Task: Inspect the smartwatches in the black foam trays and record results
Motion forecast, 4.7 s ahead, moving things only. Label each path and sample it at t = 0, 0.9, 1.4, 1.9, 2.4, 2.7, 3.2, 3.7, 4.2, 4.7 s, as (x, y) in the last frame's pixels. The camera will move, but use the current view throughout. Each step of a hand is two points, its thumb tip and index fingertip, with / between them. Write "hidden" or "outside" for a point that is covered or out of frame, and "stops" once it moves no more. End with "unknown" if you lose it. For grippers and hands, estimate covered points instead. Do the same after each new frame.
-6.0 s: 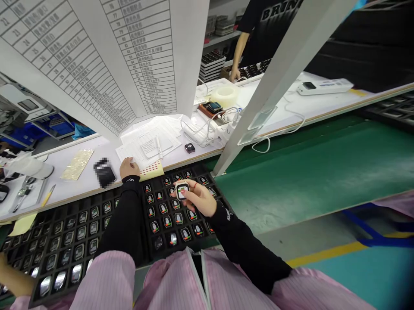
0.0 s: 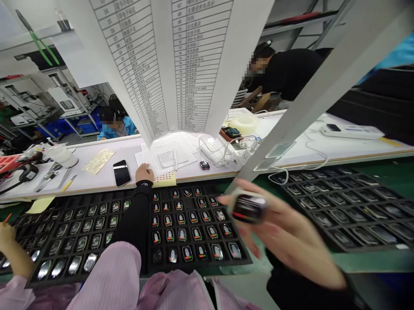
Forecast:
white pen with red tip: (175, 159) (175, 159) (175, 159) (175, 159) (175, 159) (175, 159) (175, 159) (175, 159) (175, 156) (153, 149)
smartwatch body with light frame: (248, 208) (212, 179) (213, 166) (216, 166) (219, 168) (217, 169) (206, 184) (191, 204) (187, 211) (187, 211)
left hand: (147, 170)/(148, 164) (147, 169)/(148, 163) (147, 169)/(148, 163) (147, 169)/(148, 163) (147, 169)/(148, 163) (147, 169)/(148, 163) (147, 169)/(148, 163) (150, 173)/(150, 167) (155, 177)/(153, 170) (157, 180)/(154, 172)
right hand: (238, 212)/(222, 183) (224, 174)/(208, 168) (227, 160)/(209, 152) (225, 175)/(211, 150) (227, 173)/(213, 151) (227, 173)/(212, 153) (209, 191)/(200, 176) (192, 209)/(190, 199) (179, 168)/(180, 170) (159, 156)/(160, 156)

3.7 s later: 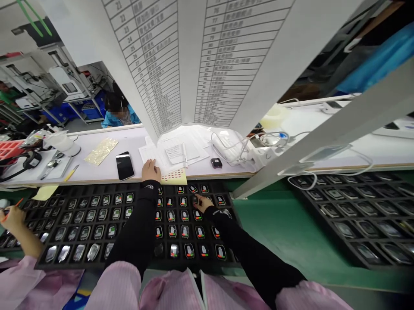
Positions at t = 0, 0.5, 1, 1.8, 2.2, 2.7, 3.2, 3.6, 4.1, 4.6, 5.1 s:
white pen with red tip: (184, 155) (183, 152) (158, 142) (146, 146) stops
smartwatch body with light frame: (195, 200) (189, 207) stops
printed record sheet: (160, 158) (160, 158) (161, 163) (159, 170) stops
left hand: (154, 167)/(155, 160) (159, 172)/(158, 165) (161, 176)/(158, 167) (151, 174)/(153, 166) stops
right hand: (196, 206)/(195, 195) (187, 165)/(188, 167) (164, 149)/(166, 149) (141, 153)/(150, 156) (144, 156)/(150, 157) stops

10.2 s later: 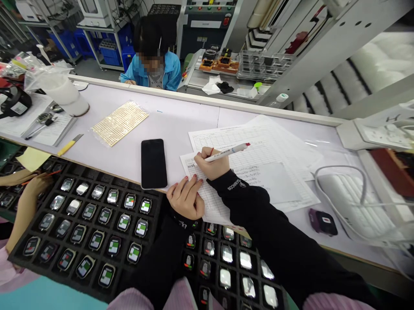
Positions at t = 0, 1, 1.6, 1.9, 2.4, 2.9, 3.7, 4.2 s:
white pen with red tip: (226, 153) (227, 153) (246, 153) (247, 148) (237, 151) (256, 146) (295, 147) (304, 138)
right hand: (199, 156)/(210, 162) (199, 156)/(211, 163) (211, 137)/(209, 152) (206, 146)/(215, 152) (210, 152)/(222, 159) (225, 148)/(237, 157) (270, 122)/(267, 139) (275, 121)/(267, 132)

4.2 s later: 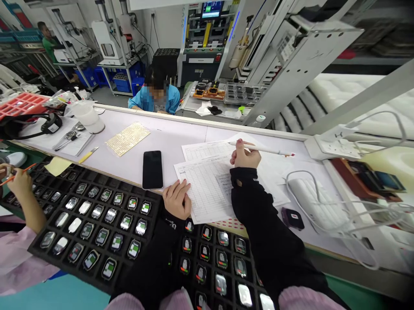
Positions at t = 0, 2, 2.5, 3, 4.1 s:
white pen with red tip: (261, 149) (306, 182) (391, 210) (309, 197) (286, 181)
right hand: (239, 137)/(238, 145) (323, 168)/(284, 178) outside/(325, 202) (269, 188)/(267, 191) (260, 181)/(273, 192)

